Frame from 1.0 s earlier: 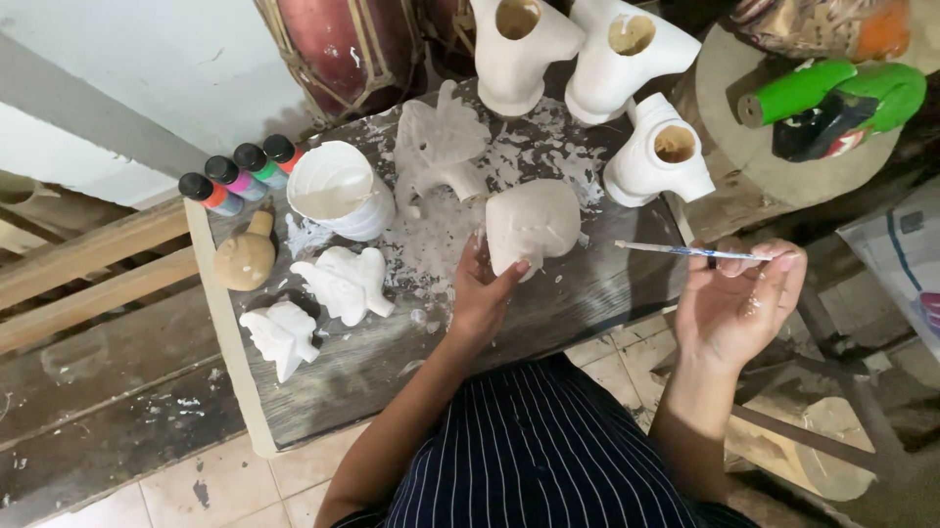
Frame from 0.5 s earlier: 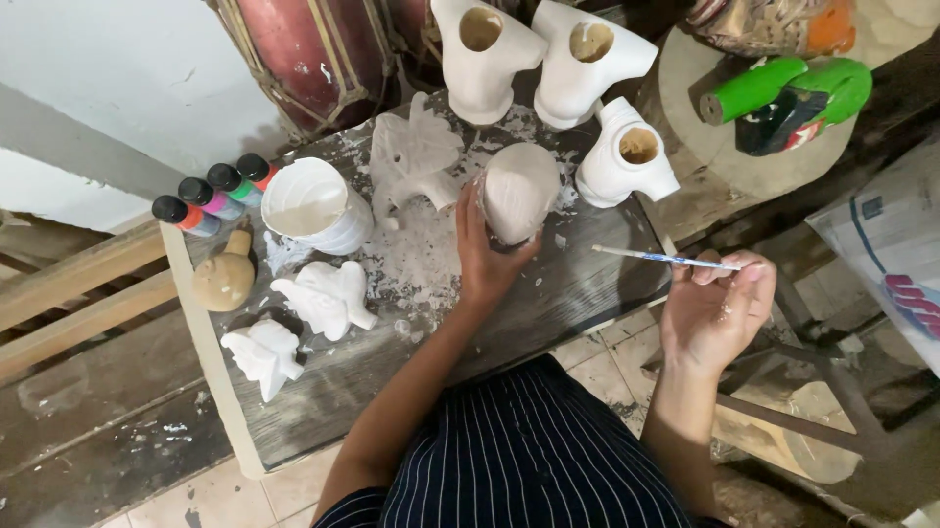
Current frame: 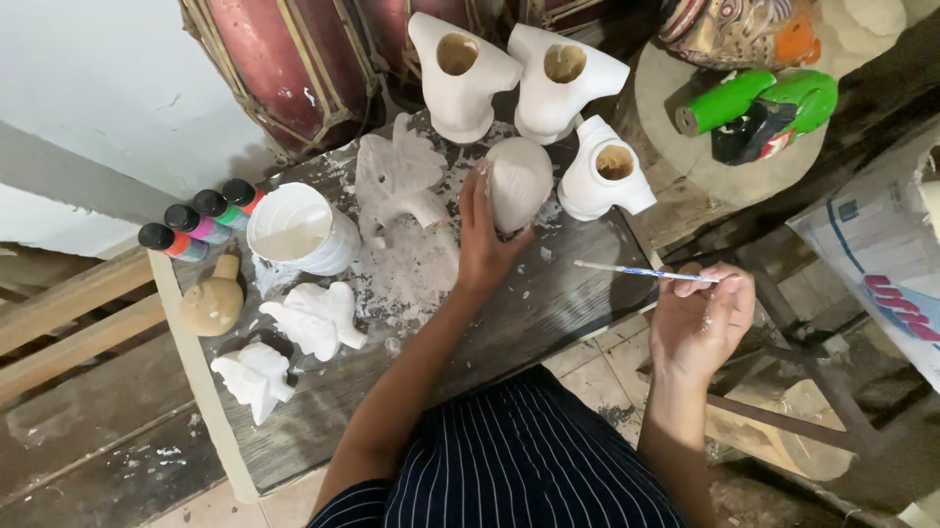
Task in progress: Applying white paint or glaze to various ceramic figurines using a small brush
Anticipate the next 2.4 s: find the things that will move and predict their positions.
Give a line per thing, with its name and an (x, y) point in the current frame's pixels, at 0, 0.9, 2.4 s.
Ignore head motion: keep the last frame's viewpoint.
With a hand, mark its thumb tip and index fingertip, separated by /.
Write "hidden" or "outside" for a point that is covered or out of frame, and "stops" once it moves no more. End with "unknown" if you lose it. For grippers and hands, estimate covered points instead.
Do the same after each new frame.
rounded off-white head figurine: (517, 183) (505, 192) (493, 191)
small blue-handled paintbrush: (651, 273) (601, 263) (549, 238)
left hand: (532, 221)/(485, 170) (521, 236)/(470, 186) (507, 241)/(458, 200)
right hand: (739, 281)/(712, 280) (684, 269)/(663, 271) (609, 256)/(592, 253)

